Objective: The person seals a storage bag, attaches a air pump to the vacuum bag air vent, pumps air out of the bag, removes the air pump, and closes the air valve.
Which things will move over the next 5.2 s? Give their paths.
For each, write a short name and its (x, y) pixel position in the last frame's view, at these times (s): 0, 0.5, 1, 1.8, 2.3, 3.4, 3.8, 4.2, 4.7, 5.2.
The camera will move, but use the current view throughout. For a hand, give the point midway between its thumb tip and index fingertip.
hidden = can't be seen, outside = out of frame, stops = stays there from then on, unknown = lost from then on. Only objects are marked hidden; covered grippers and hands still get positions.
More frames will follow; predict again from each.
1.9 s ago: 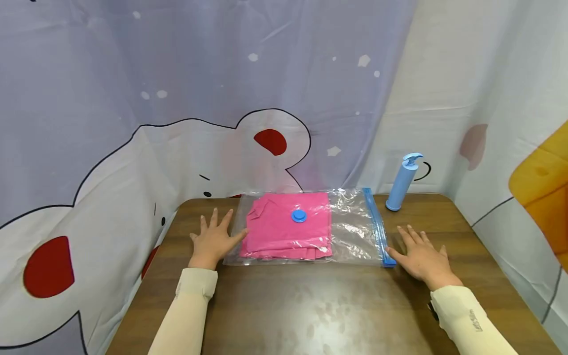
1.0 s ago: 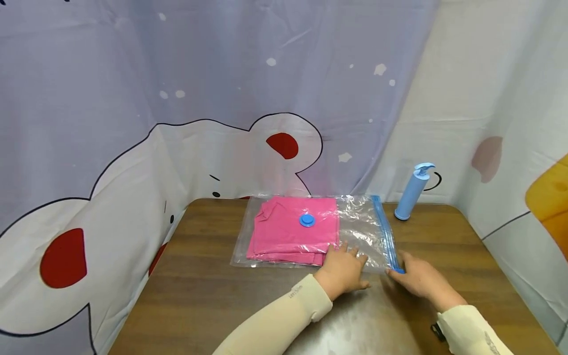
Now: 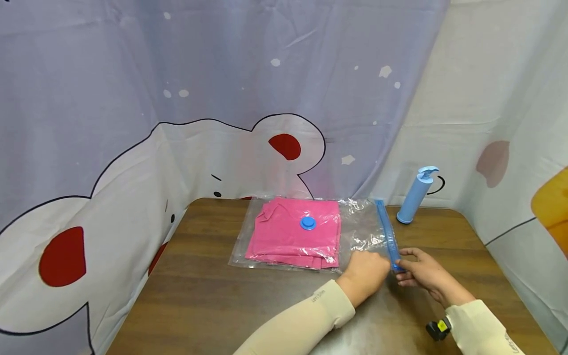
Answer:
small blue zip slider clip: (399, 267) (397, 264) (396, 262) (394, 254) (392, 245) (390, 243) (389, 238) (388, 234) (389, 233) (388, 229)
left hand: (376, 269) (377, 266) (376, 264) (377, 263) (378, 265) (377, 275) (376, 276) (379, 277) (377, 287) (377, 288)
right hand: (394, 254) (392, 251) (393, 249) (391, 242) (389, 236) (389, 236) (388, 232) (387, 228) stops

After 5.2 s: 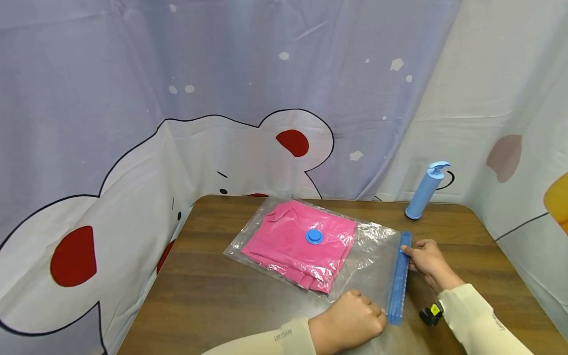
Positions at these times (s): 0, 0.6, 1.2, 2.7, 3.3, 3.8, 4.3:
clear vacuum bag with pink cloth: (318, 253) (318, 253) (318, 253) (327, 245) (330, 243) (334, 244) (339, 245)
small blue zip slider clip: (405, 248) (406, 242) (406, 235) (399, 215) (392, 207) (393, 208) (400, 212)
round blue valve cap: (314, 236) (314, 235) (315, 236) (319, 233) (319, 231) (320, 232) (325, 232)
left hand: (373, 314) (373, 314) (371, 315) (390, 284) (321, 253) (272, 235) (279, 234)
right hand: (404, 243) (405, 238) (408, 230) (406, 233) (406, 230) (407, 237) (399, 226)

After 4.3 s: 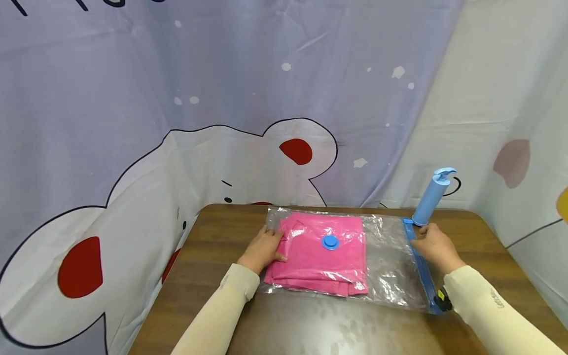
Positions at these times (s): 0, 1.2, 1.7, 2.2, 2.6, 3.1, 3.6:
right hand: (407, 236) (327, 241) (325, 241) (326, 236) (326, 240) (327, 236) (323, 237)

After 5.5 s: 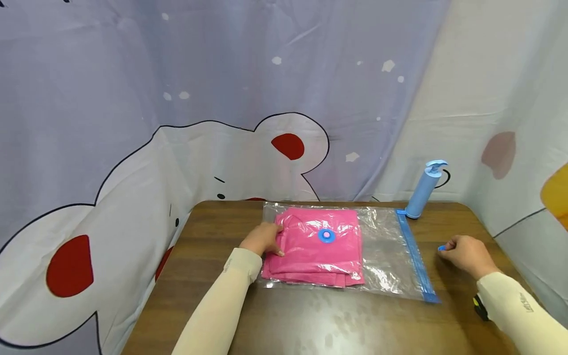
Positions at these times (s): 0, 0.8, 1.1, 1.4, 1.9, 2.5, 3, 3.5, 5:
light blue hand air pump: (423, 191) (423, 191) (423, 191) (423, 191) (425, 191) (425, 191) (424, 192) (373, 178) (334, 211)
right hand: (435, 250) (436, 254) (443, 233) (435, 217) (424, 192) (424, 190) (418, 194) (366, 180) (327, 212)

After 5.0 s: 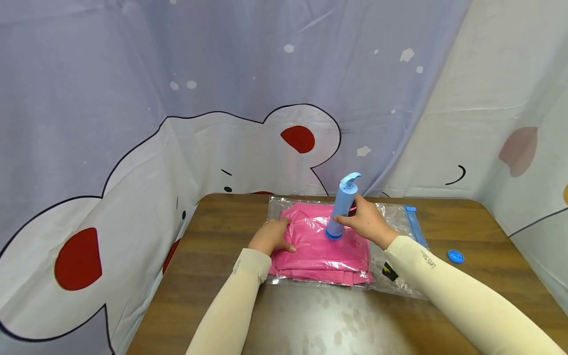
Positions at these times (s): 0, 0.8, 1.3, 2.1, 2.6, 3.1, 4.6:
left hand: (289, 233) (311, 223) (334, 216) (335, 222) (338, 215) (335, 219) (336, 221)
right hand: (335, 209) (332, 208) (333, 206) (334, 195) (339, 194) (336, 192) (333, 190)

